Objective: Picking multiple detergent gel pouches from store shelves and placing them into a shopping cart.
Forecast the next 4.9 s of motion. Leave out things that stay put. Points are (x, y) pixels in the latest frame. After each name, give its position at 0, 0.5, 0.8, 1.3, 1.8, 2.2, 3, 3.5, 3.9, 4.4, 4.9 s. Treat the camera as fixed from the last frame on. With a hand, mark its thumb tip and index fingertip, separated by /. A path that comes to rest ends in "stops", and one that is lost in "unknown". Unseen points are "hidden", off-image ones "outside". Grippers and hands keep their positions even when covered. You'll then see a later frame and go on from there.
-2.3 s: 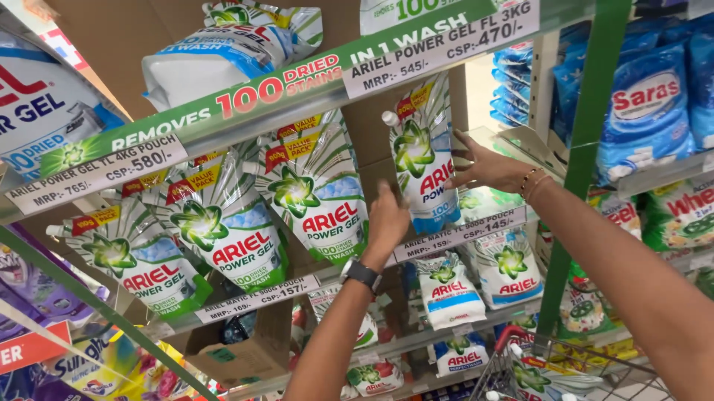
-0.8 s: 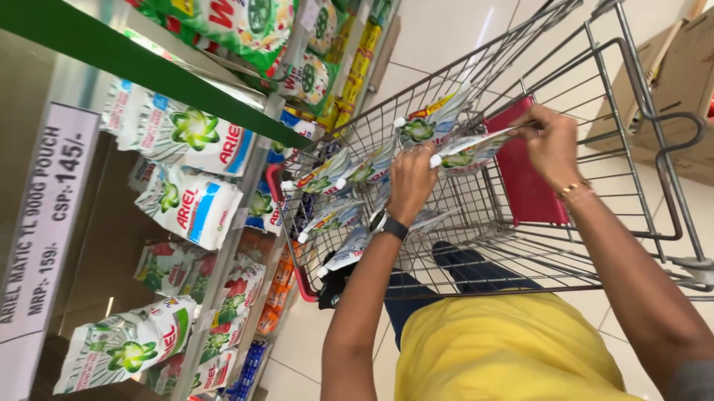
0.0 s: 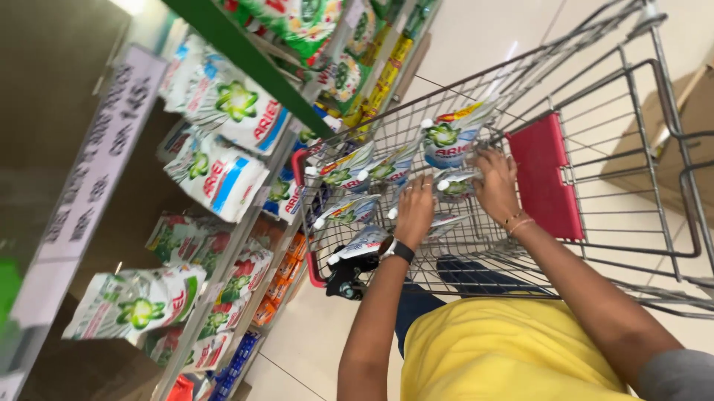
green and white Ariel gel pouch: outside outside outside outside outside outside (483, 250) (473, 240) (473, 238) hidden hidden
left hand: (432, 199)/(428, 174) (329, 218)/(290, 203) (154, 308)/(91, 318) outside outside outside (437, 256)/(444, 244) (440, 256)/(449, 252) (449, 270)/(460, 251) (320, 264)/(320, 243) outside
right hand: (473, 180)/(471, 165) (340, 196)/(329, 176) (162, 269)/(123, 245) outside outside outside (528, 248)/(527, 238) (513, 259)/(508, 254) (514, 260)/(512, 260) (337, 262)/(323, 240) outside

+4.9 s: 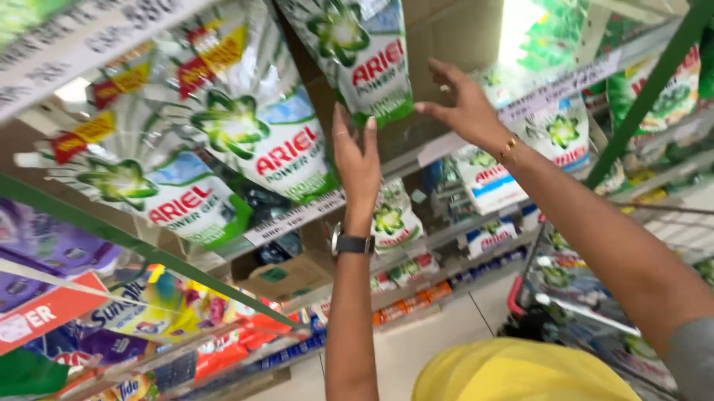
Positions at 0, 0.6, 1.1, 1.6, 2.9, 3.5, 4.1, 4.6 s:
green and white Ariel gel pouch: (359, 53) (363, 67) (358, 87) (555, 87) outside hidden hidden hidden
green and white Ariel gel pouch: hidden hidden hidden hidden hidden (326, 72) (326, 72) (326, 47)
left hand: (371, 121)/(336, 104) (356, 100)/(338, 100) (354, 98)/(338, 88) (478, 114)/(469, 101) (643, 393)/(644, 395) (646, 366)/(667, 347) (413, 156)/(399, 126) (355, 85)/(306, 87)
right hand: (418, 109)/(431, 60) (394, 123)/(408, 70) (395, 66)/(404, 40) (621, 110)/(669, 62) outside (660, 375)/(663, 354) (446, 161)/(437, 124) (377, 123)/(392, 66)

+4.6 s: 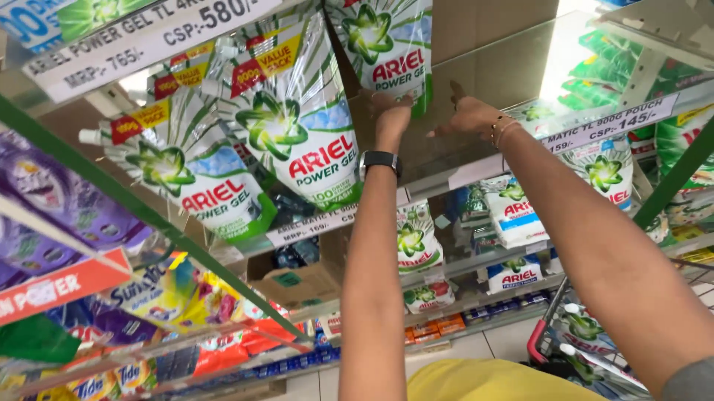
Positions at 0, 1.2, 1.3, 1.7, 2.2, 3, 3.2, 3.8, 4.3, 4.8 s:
green and white Ariel gel pouch: (388, 53) (431, 62) (445, 79) outside outside outside outside hidden hidden hidden
left hand: (411, 95)/(361, 90) (389, 57)/(386, 57) (403, 75)/(396, 62) (626, 129)/(614, 120) outside outside outside (582, 379)/(583, 360) (410, 140)/(386, 113) (394, 107)/(393, 108)
right hand: (430, 137)/(454, 81) (464, 62)/(478, 45) (474, 79)/(489, 52) outside outside outside outside (575, 396)/(566, 372) (444, 153)/(444, 126) (406, 117)/(420, 108)

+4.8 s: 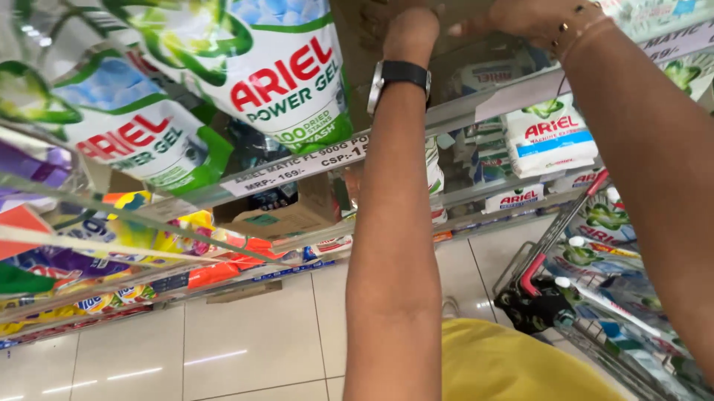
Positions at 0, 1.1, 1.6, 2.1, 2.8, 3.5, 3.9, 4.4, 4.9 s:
green and white Ariel gel pouch: hidden outside outside outside (649, 39) outside (655, 383) (655, 372) (655, 372)
metal shopping cart with red trim: (619, 290) (619, 290) (619, 290) (619, 290) (619, 290) (619, 290) (619, 290) (619, 290) (655, 357)
left hand: (430, 17)/(427, 17) outside outside outside outside outside (703, 378)/(691, 358) outside/(688, 369) (596, 400)/(605, 368)
right hand: (455, 36)/(475, 21) (422, 15)/outside (449, 8)/outside (454, 19)/outside outside outside outside outside (571, 397)/(630, 386)

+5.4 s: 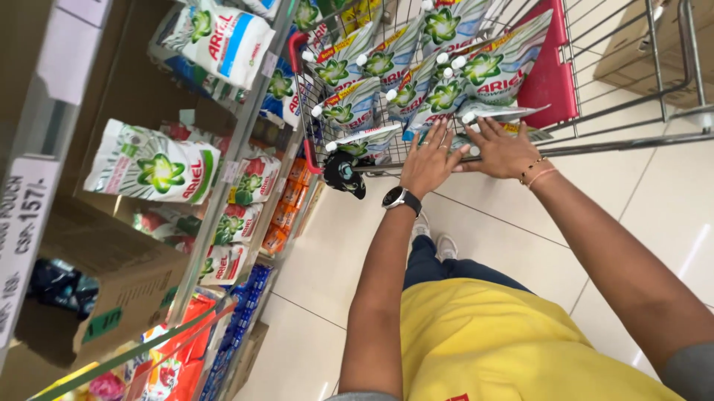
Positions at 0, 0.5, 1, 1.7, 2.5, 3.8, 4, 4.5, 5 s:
green and white Ariel gel pouch: outside outside outside outside outside (489, 113) (501, 115) (485, 132) (501, 187)
metal shopping cart with red trim: (480, 76) (478, 94) (488, 106) (451, 126) stops
left hand: (465, 150)/(449, 127) (454, 174)/(441, 154) (452, 187)/(432, 165) (165, 271)/(70, 282) (0, 254)/outside (454, 126)/(443, 127) (474, 132)/(458, 120) (469, 171)/(441, 131) (296, 186)/(250, 160)
right hand: (456, 171)/(467, 124) (451, 195)/(466, 155) (453, 206)/(461, 166) (186, 257)/(152, 216) (68, 257)/outside (501, 108)/(530, 89) (509, 107)/(540, 97) (468, 162)/(495, 125) (276, 180)/(249, 145)

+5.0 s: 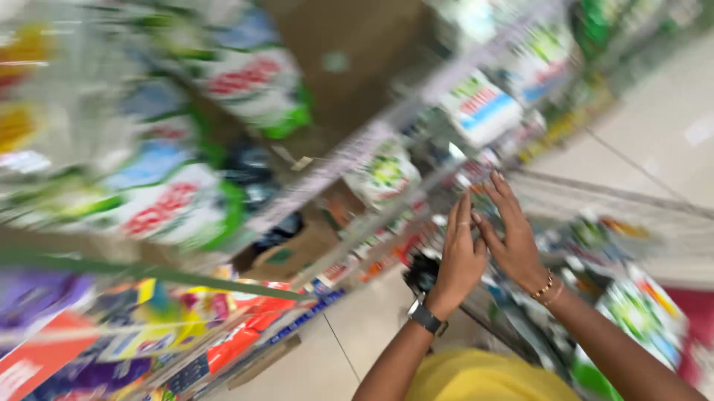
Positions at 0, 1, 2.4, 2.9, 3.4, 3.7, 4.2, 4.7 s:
green and white Ariel gel pouch: (234, 61) (243, 62) (682, 276) (653, 274) (679, 296) (679, 296) hidden hidden
green and white Ariel gel pouch: hidden hidden hidden hidden (218, 53) (218, 53) (204, 59) (210, 31)
left hand: (482, 230)/(466, 191) (233, 96)/(228, 97) (658, 280)/(628, 257) (599, 315)/(608, 266) (548, 215)/(525, 180) (384, 185)/(333, 163) (270, 115)/(218, 112) (256, 72)/(200, 89)
right hand: (477, 217)/(482, 183) (291, 92)/(304, 67) (712, 287)/outside (620, 295)/(654, 282) (548, 196)/(592, 163) (377, 167)/(397, 115) (263, 122)/(287, 72) (264, 100)/(254, 51)

